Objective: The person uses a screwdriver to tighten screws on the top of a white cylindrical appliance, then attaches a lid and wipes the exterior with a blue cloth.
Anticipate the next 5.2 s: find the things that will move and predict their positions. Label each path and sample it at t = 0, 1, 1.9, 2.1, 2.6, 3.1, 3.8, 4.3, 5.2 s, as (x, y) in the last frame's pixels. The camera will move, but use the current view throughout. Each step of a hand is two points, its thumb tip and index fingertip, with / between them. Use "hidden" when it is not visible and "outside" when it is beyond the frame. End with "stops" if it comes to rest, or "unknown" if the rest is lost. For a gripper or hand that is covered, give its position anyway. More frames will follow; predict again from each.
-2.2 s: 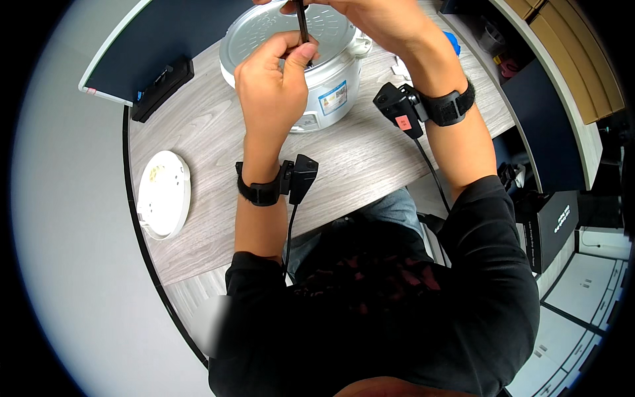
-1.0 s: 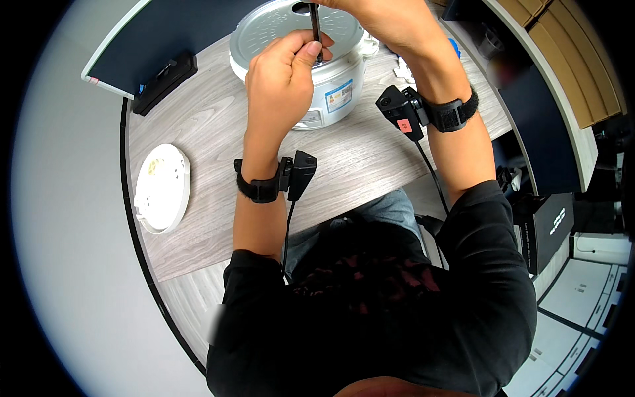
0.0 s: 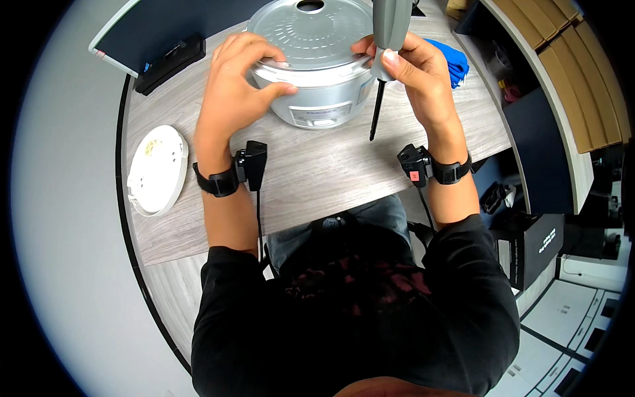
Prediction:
gray-handled screwdriver: (383, 67) (493, 117) (471, 100) (450, 82) (408, 76) (389, 32) (362, 15) (361, 13) (356, 8)
small metal screw: hidden hidden (418, 128) (390, 124) (361, 130) (357, 105) (349, 60) (346, 61) hidden
left hand: (292, 90)/(279, 62) (432, 121)/(433, 111) (416, 127)/(418, 121) (385, 130)/(389, 124) (359, 134)/(362, 120) (353, 109)/(355, 89) (344, 59)/(348, 44) (342, 62)/(344, 45) (355, 51)/(351, 48)
right hand: (378, 55)/(361, 41) (495, 106)/(491, 105) (482, 88)/(471, 84) (467, 65)/(453, 61) (417, 57)/(406, 52) outside outside outside outside

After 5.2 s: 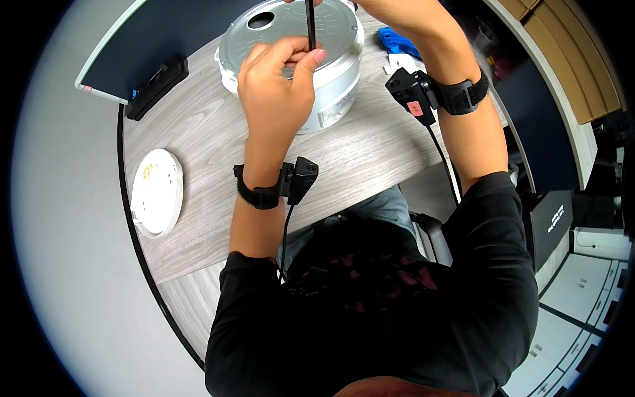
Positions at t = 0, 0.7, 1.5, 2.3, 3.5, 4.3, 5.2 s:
gray-handled screwdriver: (310, 10) (310, 12) (310, 15) (306, 17) (310, 21) (347, 57) (442, 61)
left hand: (321, 52)/(316, 50) (320, 49)/(319, 47) (317, 48)/(323, 41) (317, 49)/(322, 41) (314, 47)/(322, 49) (257, 96)/(243, 57) (384, 107)/(379, 83)
right hand: outside outside outside outside outside (332, 40)/(320, 43) (442, 43)/(435, 43)

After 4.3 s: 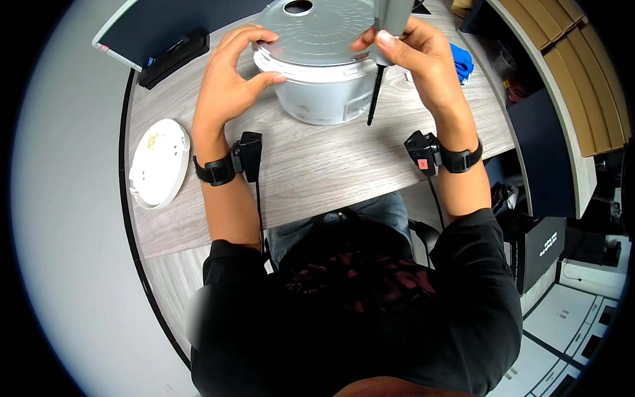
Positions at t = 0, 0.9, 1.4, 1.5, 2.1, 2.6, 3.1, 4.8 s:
gray-handled screwdriver: (383, 56) (466, 76) (489, 113) (487, 114) (477, 97) (409, 49) (381, 31) (322, 12)
small metal screw: hidden hidden (431, 104) (431, 104) (428, 111) (368, 109) (342, 103) (322, 57)
left hand: (283, 79)/(275, 38) (409, 109)/(410, 85) (431, 111)/(431, 100) (430, 109)/(430, 98) (426, 112)/(425, 110) (366, 113)/(365, 99) (342, 104)/(344, 82) (323, 60)/(319, 45)
right hand: (372, 37)/(358, 38) (469, 59)/(462, 59) (494, 100)/(485, 99) (492, 102)/(484, 101) (488, 83)/(478, 83) (426, 9)/(405, 9) outside outside

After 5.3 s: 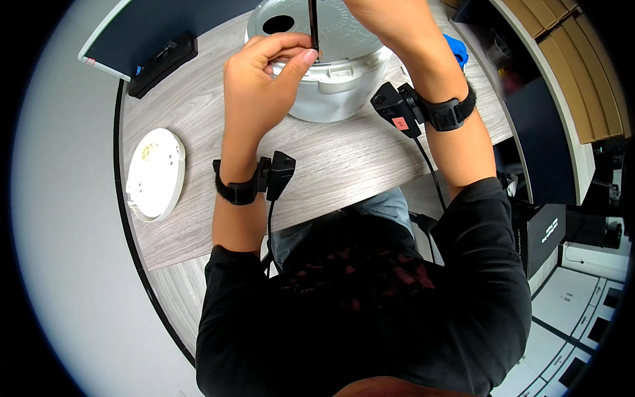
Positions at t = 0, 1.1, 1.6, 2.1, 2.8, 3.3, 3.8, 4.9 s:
white rice cooker body: (317, 52) (317, 52) (317, 52) (317, 52) (317, 52) (320, 51) (326, 55) (307, 64)
gray-handled screwdriver: (313, 10) (310, 12) (312, 9) (306, 6) (300, 11) (389, 1) (458, 56) (502, 146)
left hand: (316, 57)/(309, 42) (321, 43)/(319, 36) (317, 39)/(322, 34) (325, 44)/(329, 38) (327, 46)/(331, 42) (347, 78)/(340, 55) (325, 89)/(325, 67) (301, 99)/(303, 70)
right hand: outside outside outside outside outside outside (431, 32)/(410, 30) (394, 55)/(368, 46)

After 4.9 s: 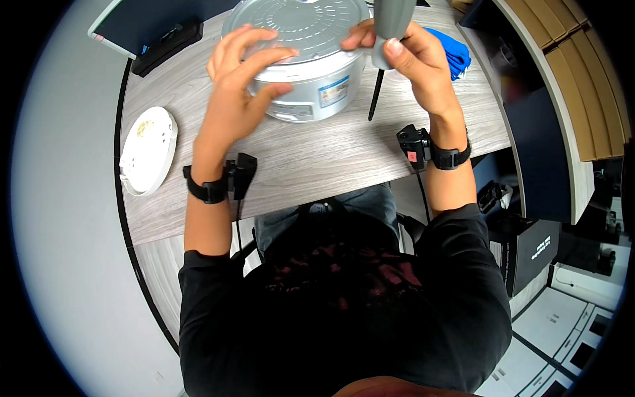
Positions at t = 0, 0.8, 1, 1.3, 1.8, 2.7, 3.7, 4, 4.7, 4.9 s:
white rice cooker body: (298, 52) (288, 50) (285, 46) stops
gray-handled screwdriver: (383, 60) (357, 60) (361, 50) (386, 52) (375, 62) (372, 102) stops
small white plastic hinge cover: (418, 66) (418, 66) (418, 66) (418, 66) (418, 66) (411, 64) (316, 85) (306, 83) (304, 64) (301, 63)
left hand: (289, 85)/(292, 57) (275, 64)/(258, 31) (267, 55)/(253, 24) (285, 59)/(269, 30) (340, 96)/(333, 85) (333, 114)/(328, 105) (296, 98)/(290, 78) (278, 95)/(280, 79) (280, 77)/(270, 61) (277, 69)/(265, 38)
right hand: (380, 44)/(357, 35) (349, 40)/(332, 22) (356, 31)/(344, 18) (372, 39)/(381, 54) (360, 58)/(377, 63) (412, 81)/(417, 66) (350, 83)/(344, 74) (337, 79)/(329, 72) (327, 62)/(329, 49) (325, 59)/(330, 49)

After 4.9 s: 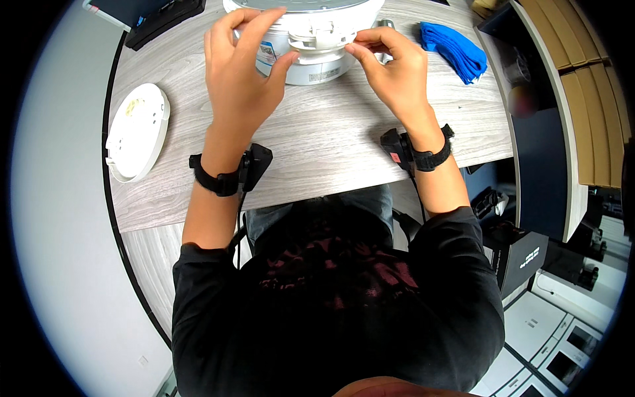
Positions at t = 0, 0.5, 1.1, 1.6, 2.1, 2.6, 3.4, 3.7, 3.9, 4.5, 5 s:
small white plastic hinge cover: (321, 48) (317, 48) (315, 47) (315, 47) (308, 50) (298, 51) (315, 55) stops
round white cooker lid: (138, 133) (138, 133) (138, 133) (138, 133) (138, 133) (138, 133) (147, 127) (139, 122) (132, 114) (162, 89) (254, 1)
left hand: (292, 51)/(284, 15) (292, 50)/(297, 8) (293, 49)/(298, 10) (293, 46)/(296, 5) (289, 53)/(289, 6) (285, 56)/(279, 3) (136, 164)/(123, 170) (131, 164)/(118, 159) (123, 163)/(102, 149) (140, 164)/(111, 156) (151, 49)/(155, 10)
right hand: (346, 46)/(353, 36) (338, 40)/outside (328, 44)/(335, 2) (328, 42)/(333, 2) (327, 49)/(326, 10) (319, 51)/(318, 9) (172, 111)/(187, 90) (175, 115)/(182, 90) (177, 108)/(183, 86) outside/(185, 10) outside

